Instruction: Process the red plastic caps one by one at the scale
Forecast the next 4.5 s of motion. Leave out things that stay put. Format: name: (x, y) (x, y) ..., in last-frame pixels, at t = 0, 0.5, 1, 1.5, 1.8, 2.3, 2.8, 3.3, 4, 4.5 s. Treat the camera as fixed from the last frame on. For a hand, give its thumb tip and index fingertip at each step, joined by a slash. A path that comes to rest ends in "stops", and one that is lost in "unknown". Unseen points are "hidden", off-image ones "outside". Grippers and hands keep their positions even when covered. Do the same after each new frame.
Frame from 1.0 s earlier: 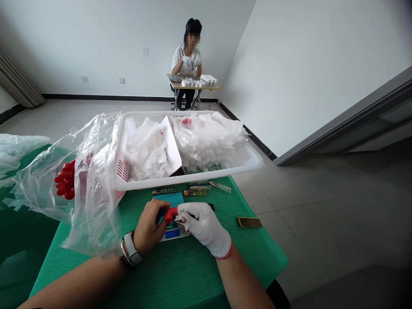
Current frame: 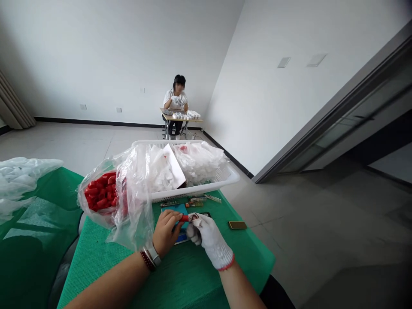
red plastic cap: (184, 219) (185, 224) (195, 241) (190, 243) (193, 240) (193, 244) (196, 246) (190, 243) (192, 243) (197, 250)
left hand: (182, 221)/(185, 218) (185, 220)/(184, 224) (194, 244)/(196, 238) (193, 247)/(186, 256) (193, 244)/(191, 241) (196, 248)/(193, 245) (199, 251)/(197, 244) (192, 241)/(187, 253) (195, 243)/(188, 252) (200, 253)/(194, 251)
right hand: (193, 214)/(190, 226) (194, 233)/(184, 235) (205, 232)/(194, 246) (208, 245)/(202, 262) (206, 239)/(199, 256) (205, 240)/(198, 255) (206, 241)/(200, 259) (207, 254)/(196, 266) (208, 248)/(199, 262) (210, 244)/(205, 260)

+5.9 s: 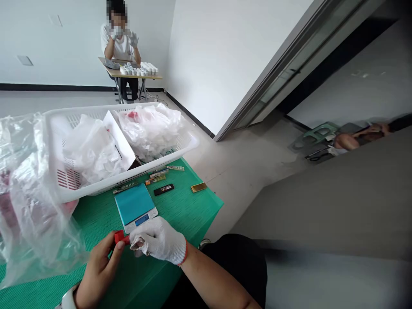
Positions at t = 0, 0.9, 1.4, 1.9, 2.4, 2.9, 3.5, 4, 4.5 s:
red plastic cap: (121, 238) (126, 245) (121, 239) (122, 242) (120, 241) (128, 244) (125, 243) (127, 246) (125, 249)
left hand: (125, 241)/(124, 248) (123, 249)/(128, 242) (123, 241)/(124, 248) (124, 247)/(126, 247) (119, 246)/(126, 234) (127, 249)/(134, 234) (124, 247)/(130, 234) (126, 249)/(132, 237) (127, 250)/(131, 242)
right hand: (134, 240)/(134, 251) (130, 239)/(134, 255) (131, 248)/(129, 252) (135, 249)/(127, 252) (149, 227)/(143, 233) (139, 237)/(138, 248) (140, 239)/(134, 246) (137, 245)/(135, 252) (133, 258)/(128, 254)

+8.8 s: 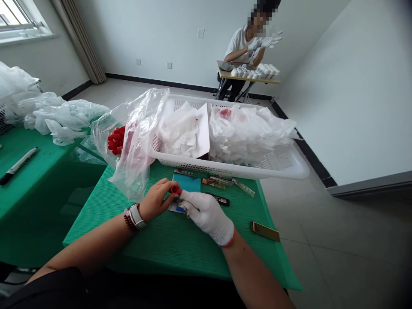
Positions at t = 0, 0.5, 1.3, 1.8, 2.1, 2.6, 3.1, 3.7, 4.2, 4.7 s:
red plastic cap: (175, 191) (174, 191) (174, 195) (177, 198) (175, 201) (177, 197) (176, 197) (164, 168) (165, 123) (174, 120)
left hand: (177, 192)/(180, 190) (178, 193)/(177, 198) (178, 197)/(174, 203) (180, 200)/(178, 199) (181, 201)/(174, 208) (183, 200)/(183, 194) (182, 202)/(181, 198) (167, 167)/(172, 169) (170, 122)/(169, 127) (179, 121)/(179, 120)
right hand: (184, 203)/(174, 192) (183, 204)/(175, 196) (198, 192)/(191, 193) (190, 201)/(184, 203) (185, 205)/(181, 213) (185, 201)/(175, 203) (184, 204)/(175, 203) (204, 181)/(195, 177) unknown

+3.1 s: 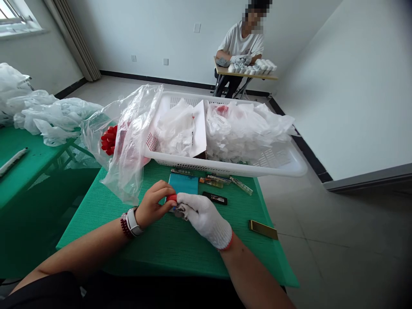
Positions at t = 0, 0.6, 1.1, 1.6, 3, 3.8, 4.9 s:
red plastic cap: (172, 198) (159, 177) (164, 137) (174, 137) (190, 187) (194, 210) (194, 200)
small translucent plastic bag: hidden hidden hidden (182, 109) (235, 234) (219, 220) (226, 186)
left hand: (178, 202)/(177, 198) (161, 168)/(166, 169) (164, 120)/(163, 125) (173, 119)/(174, 117) (223, 227)/(217, 222) (206, 232)/(202, 214) (201, 146)/(188, 157)
right hand: (180, 205)/(171, 204) (199, 181)/(190, 177) unknown

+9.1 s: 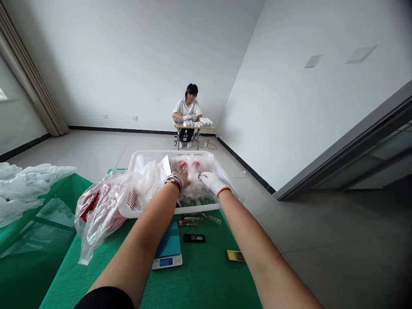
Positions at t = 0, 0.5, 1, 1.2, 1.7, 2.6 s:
left hand: (191, 183)/(187, 173) (194, 181)/(189, 163) (206, 184)/(203, 175) (202, 181)/(199, 173) (211, 182)/(204, 175) (122, 266)/(122, 250)

